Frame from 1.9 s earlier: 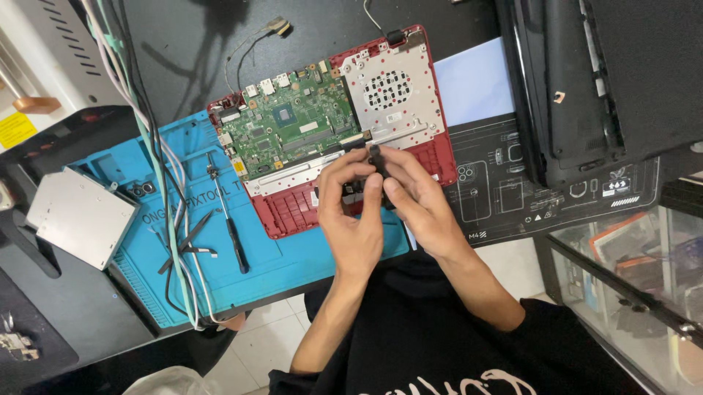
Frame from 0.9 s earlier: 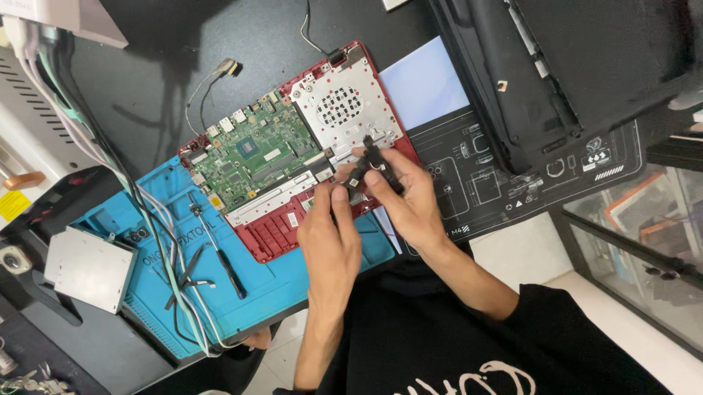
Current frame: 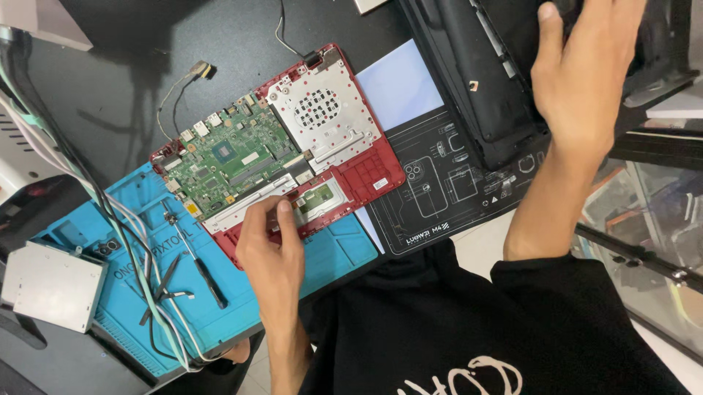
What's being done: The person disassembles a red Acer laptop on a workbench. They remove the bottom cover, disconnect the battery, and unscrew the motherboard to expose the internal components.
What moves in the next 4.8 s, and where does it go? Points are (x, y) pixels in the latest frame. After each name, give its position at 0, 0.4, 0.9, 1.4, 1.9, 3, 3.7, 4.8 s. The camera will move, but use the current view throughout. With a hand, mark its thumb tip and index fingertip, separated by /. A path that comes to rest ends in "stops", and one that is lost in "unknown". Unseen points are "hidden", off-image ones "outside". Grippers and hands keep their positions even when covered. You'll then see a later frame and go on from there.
left hand: (282, 203)/(281, 200) (260, 207)/(260, 204) (223, 229)/(224, 228) (206, 241)/(203, 239) (209, 246)/(183, 238) (286, 214)/(267, 198) (200, 253)/(174, 246) (160, 200)/(143, 188)
right hand: (551, 29)/outside (523, 28)/outside (478, 64)/(497, 14) (356, 149)/(352, 114) (303, 199)/(292, 177) (294, 195)/(291, 182) (285, 200)/(271, 168) (254, 218)/(229, 191)

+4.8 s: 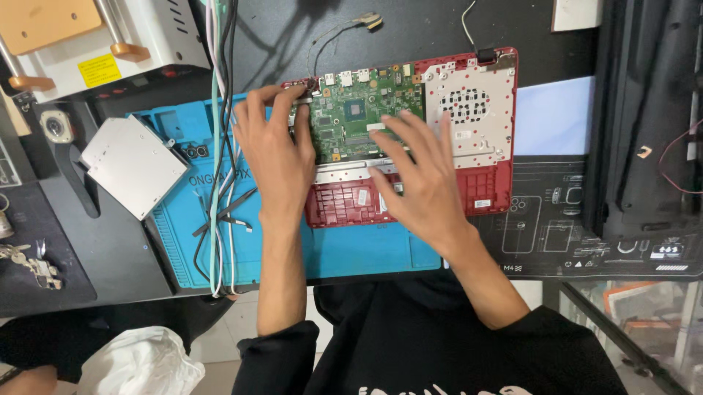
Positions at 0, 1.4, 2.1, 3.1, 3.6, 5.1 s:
left hand: (305, 109)/(301, 90) (307, 109)/(300, 90) (305, 106)/(301, 79) (309, 96)/(305, 89) (308, 91)/(305, 88) (293, 163)/(284, 143)
right hand: (376, 171)/(375, 135) (333, 169)/(326, 127) (331, 168)/(324, 126) (333, 165)/(326, 126) (330, 160)/(319, 117) (410, 147)/(426, 100)

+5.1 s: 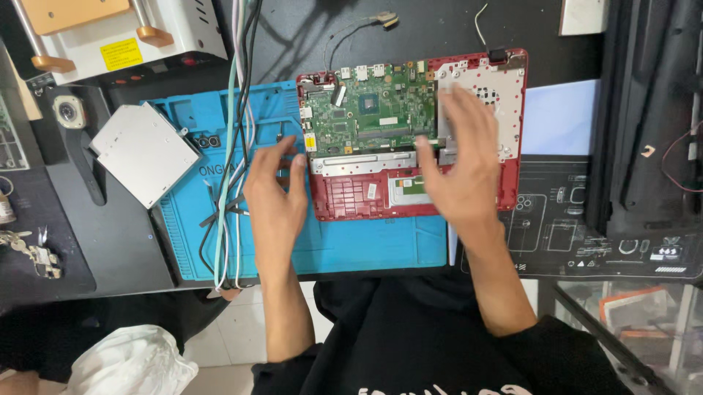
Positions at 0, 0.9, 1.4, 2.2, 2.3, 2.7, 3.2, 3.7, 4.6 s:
black-handled screwdriver: (277, 139) (277, 139) (277, 139) (258, 190) (253, 188) (252, 189) (249, 189) (254, 184) (292, 161)
left hand: (299, 154)/(292, 134) (285, 170)/(295, 135) (291, 170)/(287, 149) (248, 208)/(242, 210) (244, 203)/(235, 204) (244, 201)/(233, 200) (248, 197)/(236, 196) (251, 193)/(235, 197) (247, 186)/(254, 169)
right hand: (415, 141)/(433, 93) (442, 149)/(459, 98) (435, 152)/(453, 102) (412, 154)/(419, 114) (405, 151)/(417, 109) (336, 160)/(330, 85) (348, 167)/(332, 82) (337, 179)/(317, 153) (337, 176)/(319, 153)

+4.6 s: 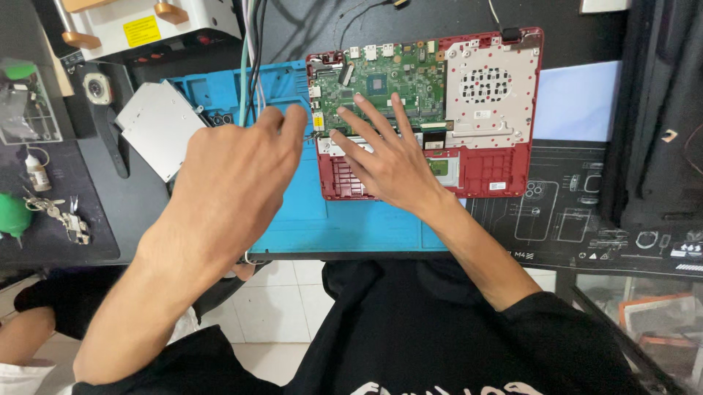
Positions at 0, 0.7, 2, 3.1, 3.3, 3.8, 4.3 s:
black-handled screwdriver: (308, 137) hidden (302, 140) (284, 189) (284, 192) (278, 182) (284, 181)
left hand: (261, 160)/(269, 142) (273, 160)/(278, 151) (276, 157)/(265, 151) (260, 199)/(254, 192) (265, 202)/(259, 198) (266, 200)/(265, 199) (287, 200)/(278, 204)
right hand: (350, 160)/(334, 135) (350, 159)/(335, 136) (350, 158)/(335, 134) (363, 165)/(361, 156) (371, 164)/(366, 157) (401, 154)/(407, 114) (465, 111)/(474, 75)

